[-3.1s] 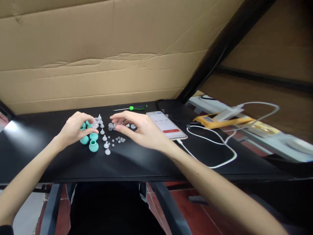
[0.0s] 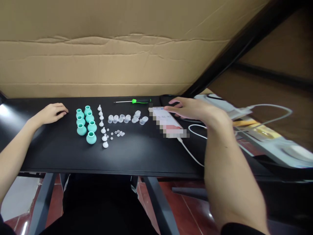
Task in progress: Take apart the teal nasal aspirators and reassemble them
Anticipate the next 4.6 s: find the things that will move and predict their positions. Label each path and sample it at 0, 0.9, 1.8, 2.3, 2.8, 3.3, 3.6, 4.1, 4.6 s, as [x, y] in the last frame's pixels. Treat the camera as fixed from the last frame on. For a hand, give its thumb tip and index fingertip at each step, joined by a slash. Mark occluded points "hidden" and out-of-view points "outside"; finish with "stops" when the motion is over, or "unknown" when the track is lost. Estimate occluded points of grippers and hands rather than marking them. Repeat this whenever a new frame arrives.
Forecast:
left hand: [66, 113]/[68, 114] [68, 117]/[70, 117] [95, 139]/[91, 135] [91, 134]/[88, 130] [90, 134]/[88, 131] [89, 139]/[91, 131] [83, 130]/[82, 126] [83, 128]/[82, 126] [84, 127]/[84, 126]
right hand: [164, 106]/[167, 106] [151, 106]/[150, 107] [148, 106]/[145, 110] [149, 106]/[147, 111] [149, 106]/[147, 111] [150, 106]/[148, 111] stops

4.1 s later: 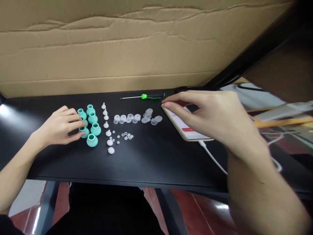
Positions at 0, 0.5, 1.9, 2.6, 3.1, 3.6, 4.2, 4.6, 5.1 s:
left hand: [85, 131]/[83, 128] [85, 130]/[85, 128] [81, 113]/[83, 108] [81, 112]/[83, 107] [84, 120]/[85, 117] [84, 119]/[85, 117] [81, 120]/[84, 114] [84, 132]/[88, 128] [84, 132]/[88, 127]

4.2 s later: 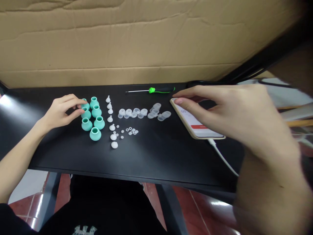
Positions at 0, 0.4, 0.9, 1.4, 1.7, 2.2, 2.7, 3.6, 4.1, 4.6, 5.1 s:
left hand: [83, 112]/[87, 107] [87, 125]/[91, 122] [87, 125]/[91, 121] [87, 124]/[90, 120] [88, 123]/[92, 115] [99, 120]/[101, 119] [99, 121]/[98, 118] [95, 135]/[97, 131] [95, 130]/[95, 127] [94, 130]/[95, 127] [93, 131]/[95, 128]
right hand: [178, 101]/[175, 102] [174, 100]/[172, 102] [174, 101]/[171, 102] [175, 102]/[171, 103] [179, 101]/[173, 103] [177, 102]/[173, 103] [176, 102]/[173, 103] [177, 102]/[174, 103] [177, 104]/[172, 104] [176, 103]/[171, 104] [163, 108]/[157, 111]

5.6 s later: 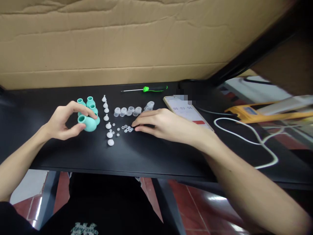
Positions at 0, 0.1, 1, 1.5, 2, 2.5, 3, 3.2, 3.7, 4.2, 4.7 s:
teal aspirator bulb: [88, 123] [85, 120] [91, 139] [90, 141] [90, 144] [89, 148] stops
clear plastic cap: [137, 111] [137, 111] [140, 111] [138, 113] [126, 115] [113, 118] [118, 126] [124, 130] [124, 133] [125, 132] [124, 128]
left hand: [86, 127]/[89, 118] [83, 121]/[87, 113] [92, 141]/[95, 139] [90, 138]/[97, 131] [130, 124]/[134, 124] [120, 127]/[111, 119] [124, 137]/[114, 125] [132, 142]/[119, 130] [132, 141]/[121, 133] [133, 141]/[123, 134] [130, 135]/[125, 129]
right hand: [135, 127]/[133, 130] [134, 127]/[133, 130] [142, 109]/[142, 112] [138, 109]/[135, 108] [128, 116]/[127, 124] [131, 127]/[132, 132] [130, 125]/[132, 129] [130, 125]/[132, 129] [130, 131]/[131, 135] [129, 129]/[132, 134] [127, 129]/[127, 130]

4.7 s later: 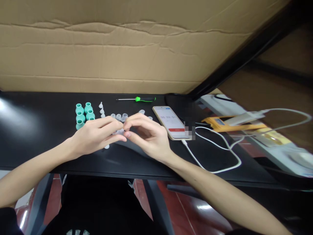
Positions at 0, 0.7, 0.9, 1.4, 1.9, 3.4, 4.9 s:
clear plastic cap: [120, 132] [121, 132] [122, 133] [126, 138] [124, 136] [121, 129] [111, 117]
left hand: [126, 138]/[121, 133] [127, 138]/[124, 131] [126, 139]/[124, 131] [129, 144]/[123, 140] [128, 144]/[123, 136] [126, 137]/[122, 129] [105, 118]/[117, 109]
right hand: [123, 133]/[123, 134] [124, 138]/[122, 130] [124, 139]/[120, 131] [125, 143]/[121, 138] [125, 142]/[122, 136] [125, 136]/[117, 127] [111, 151]/[105, 146]

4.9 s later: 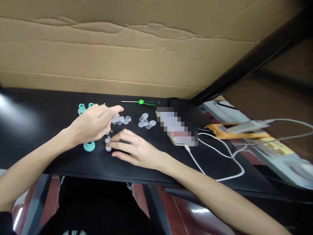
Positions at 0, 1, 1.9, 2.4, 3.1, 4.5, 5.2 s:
clear plastic cap: [115, 118] [117, 129] [115, 123] [111, 120] hidden [107, 127] [107, 127]
white nozzle tip: [109, 148] [126, 131] [132, 128] [120, 141] [133, 128] [130, 133] [130, 132]
left hand: [109, 120]/[122, 111] [120, 132]/[120, 130] [113, 125]/[120, 125] [111, 122]/[114, 122] [116, 132]/[118, 133] [129, 132]/[124, 136] [128, 134]/[123, 136]
right hand: [113, 153]/[107, 148] [130, 131]/[131, 133] [129, 130]/[124, 129] [118, 142]/[115, 141] [129, 126]/[129, 130] [125, 136]/[126, 129] [124, 138]/[127, 129]

